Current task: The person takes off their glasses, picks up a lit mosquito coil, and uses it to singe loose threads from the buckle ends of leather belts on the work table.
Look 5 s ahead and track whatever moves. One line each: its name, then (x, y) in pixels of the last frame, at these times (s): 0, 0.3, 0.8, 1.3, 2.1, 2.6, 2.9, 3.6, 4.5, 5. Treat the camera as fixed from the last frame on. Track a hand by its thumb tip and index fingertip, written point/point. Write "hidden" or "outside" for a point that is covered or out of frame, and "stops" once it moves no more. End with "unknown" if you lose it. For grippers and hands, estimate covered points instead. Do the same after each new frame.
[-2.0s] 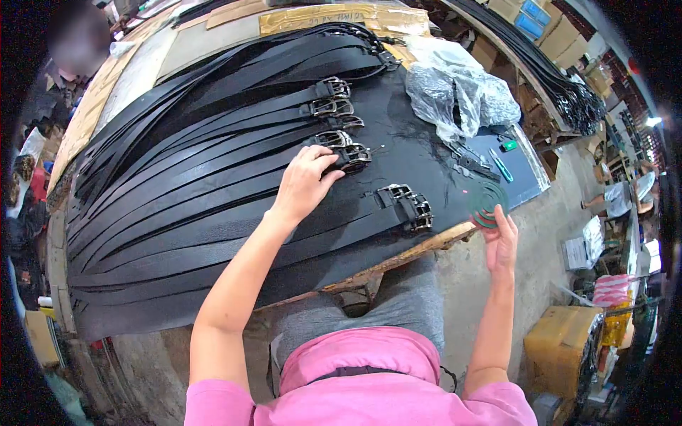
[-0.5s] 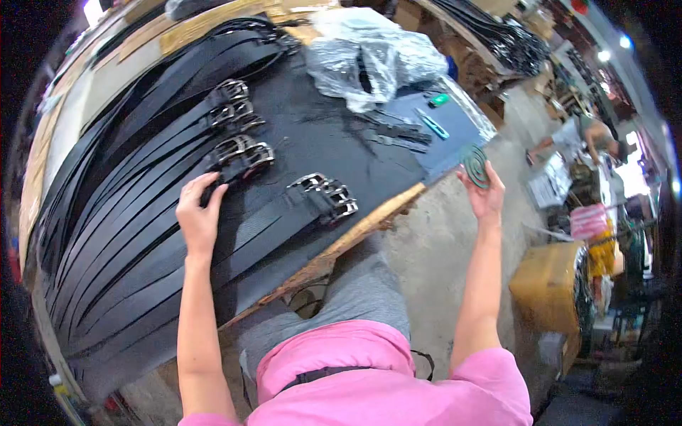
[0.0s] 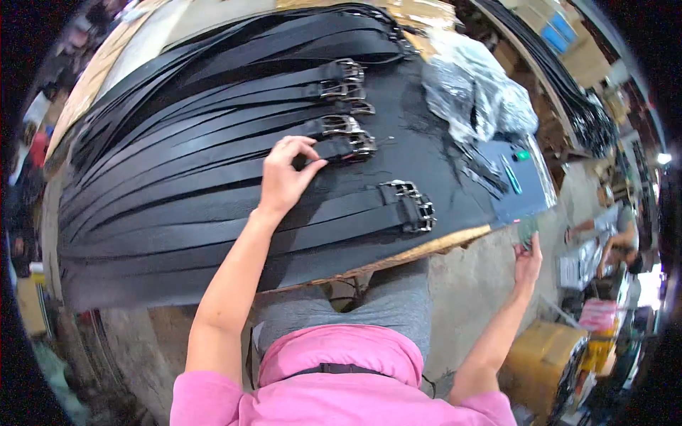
green mosquito coil: (527, 230) (468, 173) (358, 160) (360, 158) (383, 146) (420, 146) (419, 150) (378, 153) (368, 155) (366, 155)
left hand: (321, 163)/(309, 157) (320, 165)/(302, 161) (319, 165)/(300, 160) (319, 166)/(303, 158) (320, 169)/(334, 151) (341, 158)/(346, 141) (352, 154)/(355, 148) (335, 149)/(336, 144) (336, 154)/(336, 150) (335, 155)/(336, 149)
right hand: (532, 235)/(525, 233) (455, 188)/(453, 188) (357, 172)/(363, 169) (361, 168)/(366, 165) (385, 150)/(380, 147) (422, 149)/(417, 143) (422, 154)/(418, 149) (377, 162)/(381, 157) (368, 165)/(373, 159) (366, 164)/(371, 158)

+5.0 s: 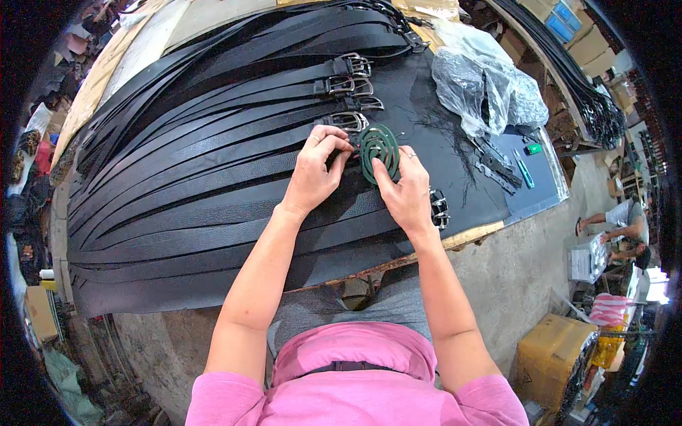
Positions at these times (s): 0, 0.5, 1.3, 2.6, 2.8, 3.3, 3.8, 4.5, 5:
green mosquito coil: (378, 153) (398, 150) (380, 144) (357, 136) (354, 138) (354, 140) (383, 125) (407, 138) (402, 133)
left hand: (346, 154)/(347, 148) (328, 149)/(326, 140) (340, 159)/(330, 139) (326, 138)/(320, 137) (326, 139)/(319, 138) (327, 138)/(320, 137) (340, 151)/(329, 137) (343, 156)/(346, 139) (341, 129)/(346, 128)
right hand: (378, 163)/(383, 156) (396, 160)/(397, 156) (379, 153)/(381, 149) (357, 145)/(363, 142) (353, 148)/(361, 146) (352, 149)/(360, 145) (379, 132)/(382, 134) (405, 145)/(401, 143) (402, 137)/(394, 135)

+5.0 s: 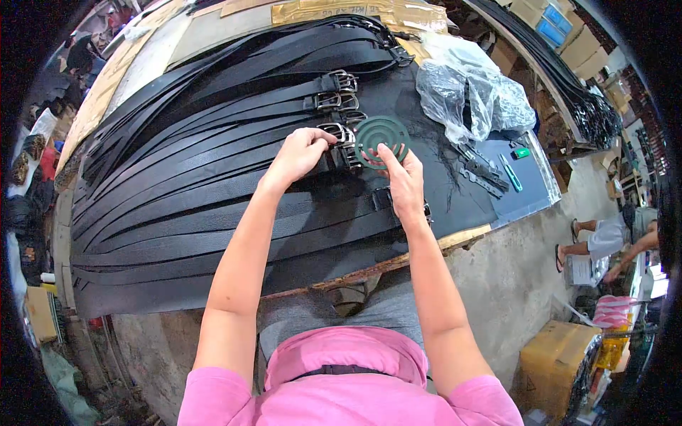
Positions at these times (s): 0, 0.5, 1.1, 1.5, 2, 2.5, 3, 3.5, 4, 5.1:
green mosquito coil: (382, 143) (385, 144) (369, 152) (361, 150) (356, 148) (362, 143) (401, 149) (415, 170) (429, 189) (369, 157)
left hand: (327, 141)/(332, 140) (346, 138)/(332, 142) (335, 145)/(325, 147) (333, 147)/(325, 149) (333, 147)/(326, 149) (330, 147)/(323, 149) (331, 171)/(326, 156) (332, 169)/(331, 158) (350, 183)/(356, 173) (333, 160)/(331, 153)
right hand: (381, 146)/(374, 145) (385, 145)/(378, 144) (368, 156)/(370, 155) (360, 154)/(367, 153) (354, 153)/(364, 152) (361, 145)/(367, 146) (400, 154)/(401, 153) (414, 180)/(413, 180) (429, 195)/(427, 192) (370, 164)/(373, 160)

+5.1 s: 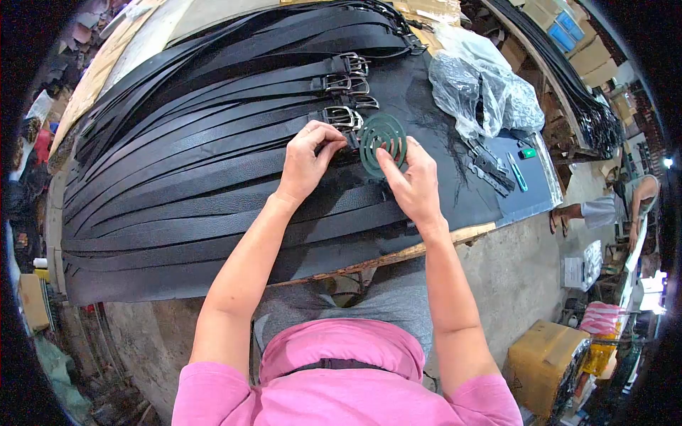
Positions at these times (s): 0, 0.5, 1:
green mosquito coil: (383, 145) (378, 143) (368, 135)
right hand: (383, 153)/(386, 148) (377, 149)/(382, 146) (368, 140)/(377, 142)

